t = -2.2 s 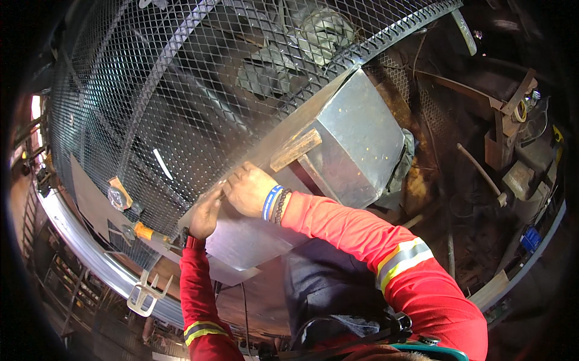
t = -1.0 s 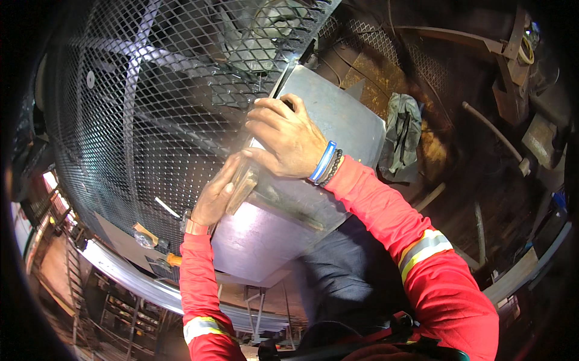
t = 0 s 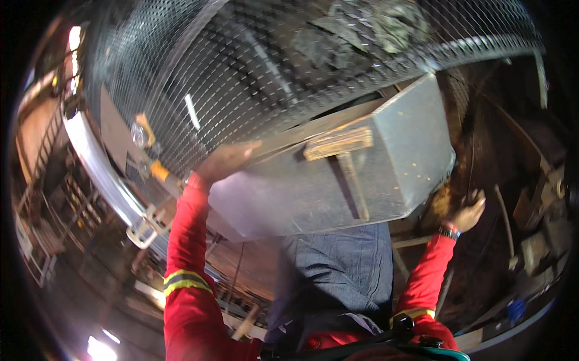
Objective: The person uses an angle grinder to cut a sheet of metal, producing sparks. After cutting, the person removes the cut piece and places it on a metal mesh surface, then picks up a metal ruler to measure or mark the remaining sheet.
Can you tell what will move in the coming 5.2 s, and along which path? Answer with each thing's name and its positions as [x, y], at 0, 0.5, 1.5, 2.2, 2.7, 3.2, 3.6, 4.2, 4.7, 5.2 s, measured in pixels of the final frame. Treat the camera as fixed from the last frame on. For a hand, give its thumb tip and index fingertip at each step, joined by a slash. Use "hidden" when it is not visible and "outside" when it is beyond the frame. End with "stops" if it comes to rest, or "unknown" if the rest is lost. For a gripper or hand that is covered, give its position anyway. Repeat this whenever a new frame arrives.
long trapezoid sheet metal plate: [276, 142] [262, 142] [236, 131] [246, 130] [235, 123] [252, 117] [253, 118] [257, 109] [255, 110] [247, 115]
left hand: [250, 154]/[258, 145] [251, 149]/[254, 141] [245, 148]/[241, 135] [242, 142]/[240, 133] [216, 121]/[206, 116] [236, 89]/[209, 82] [240, 91]/[215, 81] [232, 76]/[211, 74] [266, 58]/[238, 56] [250, 84]/[230, 69]
right hand: [484, 200]/[478, 189] [434, 175]/[452, 157] [278, 103]/[264, 104] [315, 86]/[298, 74] [289, 70]/[306, 48] [275, 82]/[304, 53] [274, 87]/[301, 54] [309, 49]/[309, 15] [307, 77]/[292, 34] [254, 55]/[271, 22]

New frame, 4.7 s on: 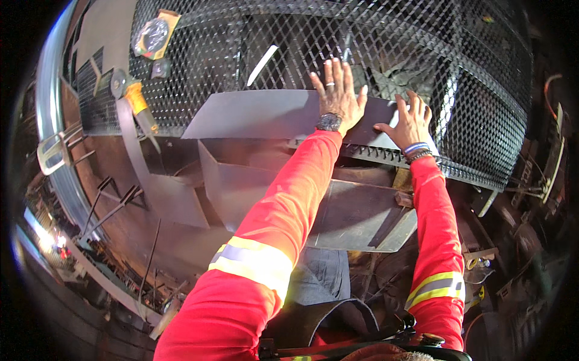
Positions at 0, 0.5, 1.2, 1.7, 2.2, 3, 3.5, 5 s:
long trapezoid sheet metal plate: [312, 115] [303, 114] [281, 117] [291, 119] [302, 121] [279, 114] [285, 139] [300, 145]
left hand: [364, 89]/[343, 63] [329, 92]/[328, 67] [239, 122]/[233, 95] [232, 113]/[221, 105] [233, 111]/[212, 109] [226, 118]/[225, 112] [262, 158]/[260, 150] [290, 160]/[287, 159]
right hand: [378, 127]/[397, 95] [366, 82]/[395, 75] [370, 87]/[401, 84] [373, 88]/[407, 82] [353, 82]/[380, 70] [384, 144]/[383, 138] [401, 161]/[386, 150] [394, 162]/[384, 155]

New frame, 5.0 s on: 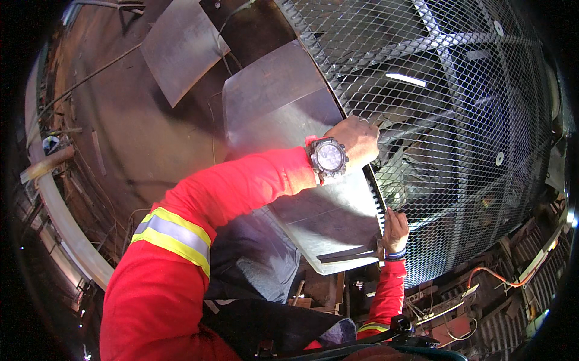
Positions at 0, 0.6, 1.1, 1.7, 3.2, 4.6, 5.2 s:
long trapezoid sheet metal plate: [360, 144] [358, 144] [358, 146] [354, 151] [367, 170] [364, 174] [365, 181]
left hand: [362, 152]/[357, 148] [366, 152]/[363, 146] [360, 151]/[360, 146] [357, 149]/[355, 142] [345, 103]/[339, 95] [339, 97]/[337, 93] [334, 99]/[336, 103]
right hand: [388, 217]/[390, 208] [388, 220]/[389, 211] [383, 223]/[386, 211] [380, 223]/[385, 210] [374, 195]/[372, 190] [370, 199]/[371, 196] [368, 203]/[370, 202]

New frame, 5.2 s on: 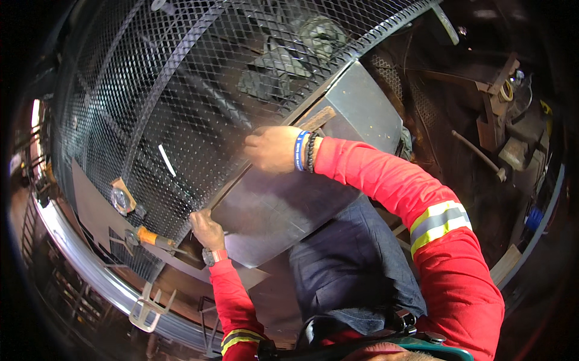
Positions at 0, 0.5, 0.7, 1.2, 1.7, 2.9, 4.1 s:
long trapezoid sheet metal plate: [258, 153] [243, 166] [244, 167] [243, 168] [237, 171] [226, 183] [216, 162]
left hand: [205, 214]/[207, 212] [211, 215]/[212, 209] [214, 213]/[214, 208] [218, 207]/[216, 206] [220, 204]/[216, 204] [227, 202]/[217, 199] [322, 259]/[318, 258]
right hand: [262, 163]/[263, 156] [270, 158]/[269, 151] [273, 155]/[273, 149] [279, 148]/[272, 144] [282, 139]/[271, 140] [278, 137]/[261, 132] [355, 165]/[351, 156]

